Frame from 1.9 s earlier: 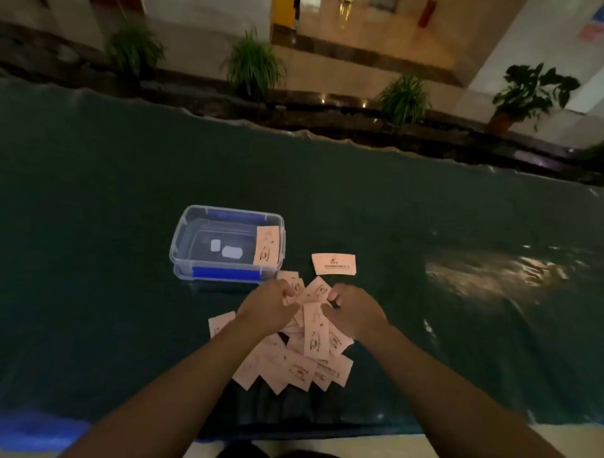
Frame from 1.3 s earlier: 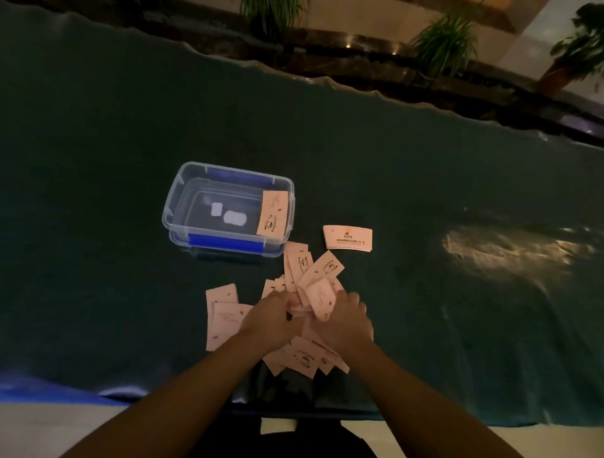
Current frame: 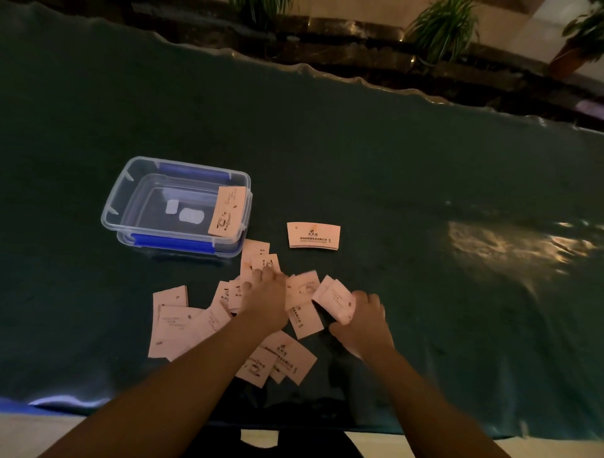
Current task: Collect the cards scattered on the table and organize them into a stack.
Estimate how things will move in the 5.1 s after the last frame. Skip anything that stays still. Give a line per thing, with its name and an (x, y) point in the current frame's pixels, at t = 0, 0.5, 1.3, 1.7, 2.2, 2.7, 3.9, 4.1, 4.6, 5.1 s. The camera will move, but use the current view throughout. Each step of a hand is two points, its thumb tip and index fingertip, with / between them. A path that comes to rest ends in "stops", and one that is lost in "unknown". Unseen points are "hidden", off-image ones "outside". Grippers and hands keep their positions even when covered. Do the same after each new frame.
bunch of pink cards: (335, 299) (310, 305) (327, 315) (314, 305) (307, 296) (320, 298) (299, 298) (298, 295) (308, 287) (315, 352)
left hand: (282, 315)/(285, 277) (287, 308)/(264, 275) (299, 313)/(300, 288) (290, 330)/(286, 312) (307, 308)/(297, 289) (268, 279)/(235, 257) (268, 300)/(251, 274) (273, 299)/(266, 288) (273, 303)/(277, 286) (284, 376)/(285, 363)
right hand: (330, 324)/(351, 294) (310, 326)/(322, 294) (342, 331)/(332, 293) (314, 331)/(326, 296) (304, 302)/(319, 296) (318, 291)/(322, 288) (295, 296)/(301, 287) (293, 294)/(298, 286) (305, 284)/(307, 279) (312, 349)/(311, 347)

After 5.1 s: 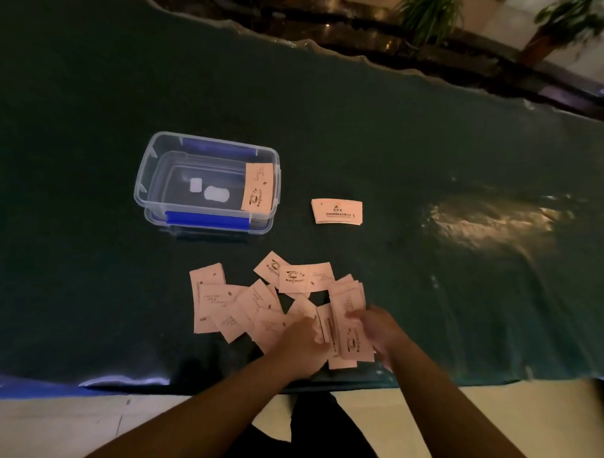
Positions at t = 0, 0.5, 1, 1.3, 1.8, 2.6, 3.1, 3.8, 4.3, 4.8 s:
bunch of pink cards: (351, 319) (348, 318) (347, 292) (347, 286) (342, 322) (346, 318) (338, 323) (332, 319) (339, 308) (338, 296)
pink printed card: (275, 269) (275, 269) (275, 269) (275, 269) (275, 269) (275, 269) (275, 269) (275, 269) (275, 269) (292, 280)
left hand: (329, 341)/(325, 330) (313, 302)/(312, 275) (316, 289)/(313, 269) (330, 297)/(329, 289) (280, 339)/(276, 352) (309, 350)/(314, 362) (320, 326)/(317, 323) (326, 320)/(318, 314) (330, 307)/(339, 297) (279, 293)/(291, 254)
right hand: (349, 316)/(346, 315) (349, 312)/(352, 305) (347, 291)/(341, 284) (346, 279)/(344, 272) (341, 316)/(339, 309) (347, 314)/(343, 307) (338, 314)/(337, 302) (332, 315)/(330, 301) (335, 304)/(351, 273) (338, 293)/(336, 284)

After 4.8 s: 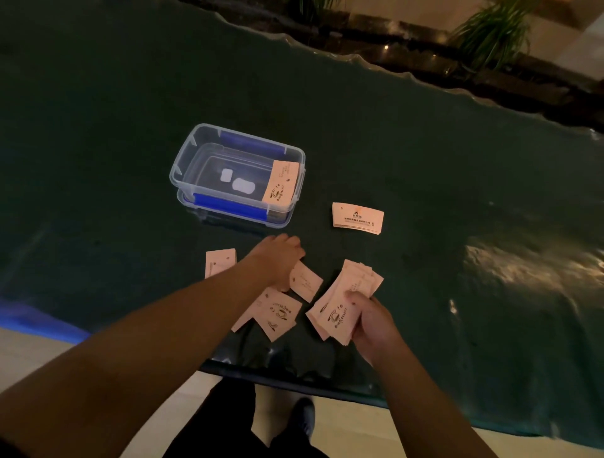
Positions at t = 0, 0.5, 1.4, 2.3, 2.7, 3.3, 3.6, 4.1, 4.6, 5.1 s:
bunch of pink cards: (343, 301) (340, 299) (294, 298) (299, 301) (268, 290) (255, 289) (248, 279) (224, 278) (204, 274) (206, 252)
pink printed card: (301, 279) (325, 270) hidden hidden hidden hidden hidden hidden hidden hidden
left hand: (285, 287)/(304, 253) (324, 285)/(323, 280) (257, 324)/(256, 315) (250, 319)/(233, 291) (222, 299)/(219, 290) (249, 293)/(249, 281) (231, 277)/(233, 263) (211, 276)/(209, 271) (197, 262)/(210, 267) (207, 242)/(218, 237)
right hand: (344, 298)/(344, 289) (347, 295)/(344, 286) (294, 297)/(288, 278) (299, 298)/(298, 282) (264, 290)/(260, 270) (250, 288)/(257, 270) (248, 276)/(245, 265) (220, 270)/(233, 258) (202, 265)/(210, 267) (201, 245)/(226, 223)

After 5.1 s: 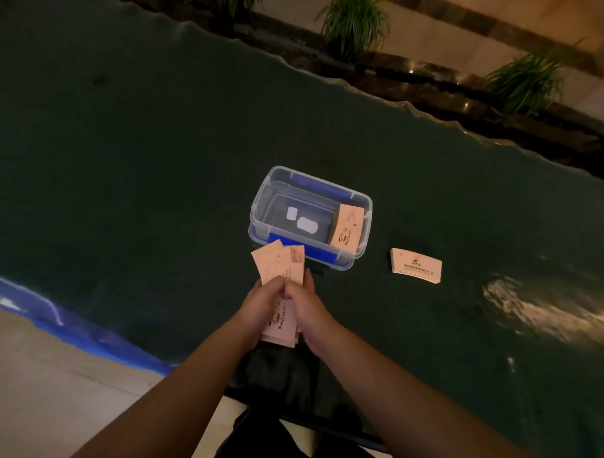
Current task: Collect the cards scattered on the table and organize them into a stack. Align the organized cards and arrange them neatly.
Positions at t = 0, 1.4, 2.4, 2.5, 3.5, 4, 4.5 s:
bunch of pink cards: (281, 293) (441, 263) (418, 263) (420, 265) (429, 280) (417, 279) (407, 276)
left hand: (287, 284)/(290, 278) (428, 255)/(417, 251) (411, 249)/(390, 251) (413, 251)/(390, 250) (442, 300)/(427, 265) (420, 312)/(420, 255) (424, 312)/(399, 241)
right hand: (282, 287)/(297, 263) (454, 259)/(453, 257) (430, 258)/(428, 265) (431, 261)/(427, 267) (436, 308)/(430, 271) (403, 303)/(420, 257) (400, 306)/(434, 249)

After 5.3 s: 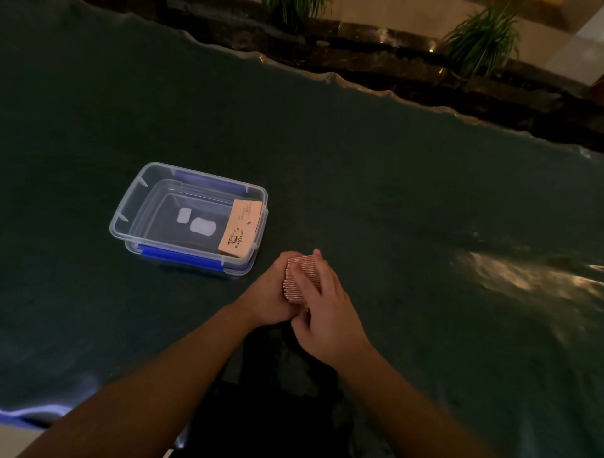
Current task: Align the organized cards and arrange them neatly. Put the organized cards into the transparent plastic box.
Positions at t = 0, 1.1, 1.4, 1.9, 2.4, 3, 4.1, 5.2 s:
bunch of pink cards: (300, 279) (310, 285) (308, 290) (309, 288) (312, 288) (312, 286) (273, 233) (198, 214)
left hand: (312, 307)/(308, 255) (299, 317)/(291, 256) (299, 317)/(284, 247) (292, 310)/(289, 250) (302, 311)/(289, 246) (298, 309)/(291, 246) (274, 248)/(267, 223) (201, 201)/(204, 203)
right hand: (299, 315)/(292, 266) (320, 318)/(343, 260) (321, 320)/(340, 264) (319, 314)/(342, 260) (321, 314)/(346, 259) (320, 311)/(345, 258) (261, 276)/(273, 254) (198, 205)/(208, 211)

